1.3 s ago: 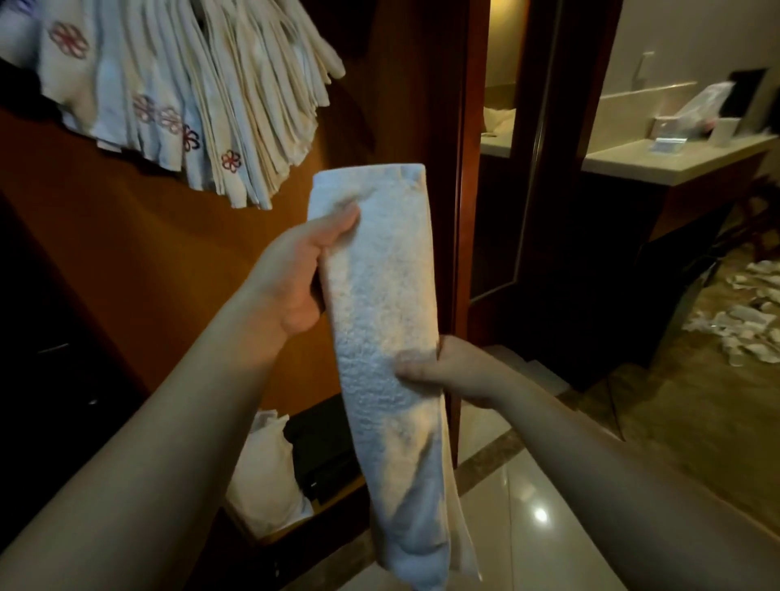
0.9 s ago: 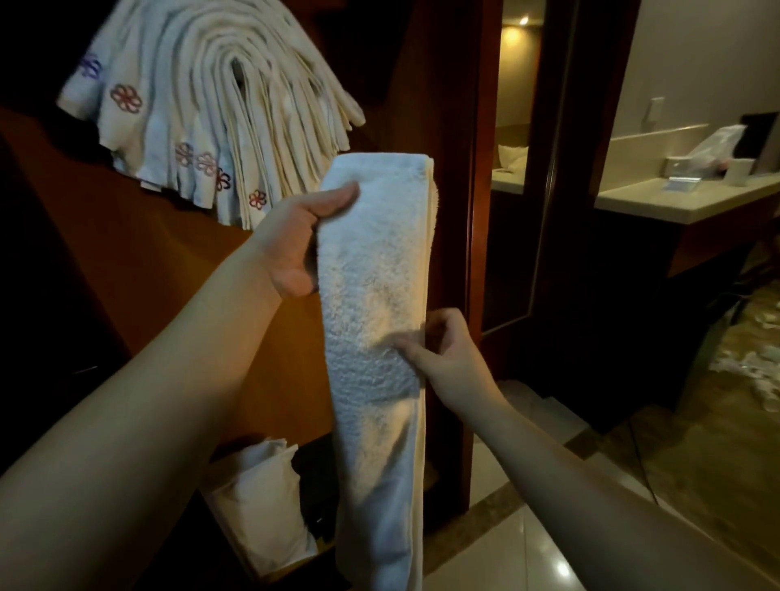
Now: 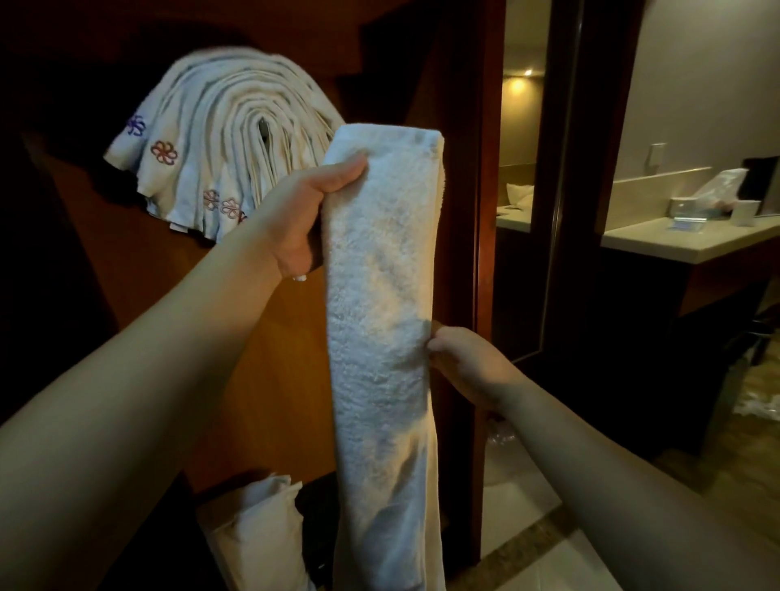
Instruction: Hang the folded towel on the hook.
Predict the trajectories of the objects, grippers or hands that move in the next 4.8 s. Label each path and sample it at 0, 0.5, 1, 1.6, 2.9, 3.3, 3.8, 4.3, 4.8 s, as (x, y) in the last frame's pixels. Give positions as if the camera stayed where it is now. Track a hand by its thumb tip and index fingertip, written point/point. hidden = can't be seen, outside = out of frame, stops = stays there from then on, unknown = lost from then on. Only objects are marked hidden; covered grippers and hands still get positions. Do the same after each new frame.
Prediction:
white folded towel: (381, 353) (379, 341) (394, 328) (377, 381) (429, 298) (433, 306) (418, 324) (432, 317) (455, 307)
left hand: (369, 168)/(381, 183) (338, 136)/(356, 154) (318, 125)/(334, 141) (336, 180)/(328, 192) (436, 350)/(425, 337) (416, 336)/(413, 350) (444, 390)/(421, 368) (370, 361)/(369, 359) (320, 410)/(320, 418)
right hand: (416, 346)/(392, 354) (384, 337)/(391, 353) (403, 299)/(427, 253) (392, 409)/(375, 398) (446, 281)/(423, 294) (449, 286)/(426, 303) (432, 299)/(407, 312) (444, 295)/(442, 328) (485, 278)/(478, 291)

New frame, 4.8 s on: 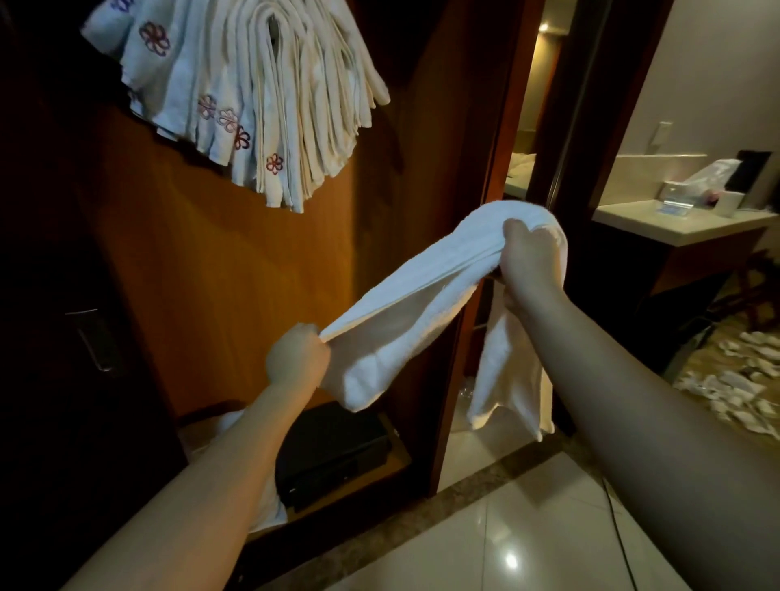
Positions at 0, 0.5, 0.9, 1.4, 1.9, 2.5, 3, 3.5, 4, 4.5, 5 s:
white folded towel: (469, 250) (446, 247) (456, 258) (439, 274) (433, 229) (387, 167) (315, 95) (242, 22) outside outside outside
left hand: (317, 341)/(318, 348) (250, 263)/(246, 251) (275, 314)/(281, 294) (242, 313)/(259, 332) (337, 396)/(326, 370) (360, 221)/(390, 219) (237, 111)/(261, 116) outside/(156, 0) outside outside outside
right hand: (509, 221)/(497, 234) (515, 230)/(522, 234) (515, 232)/(516, 234) (500, 243)/(486, 254) (468, 212)/(456, 231) (398, 141)/(391, 168) (352, 72)/(345, 115) (361, 34)/(373, 54) outside outside outside

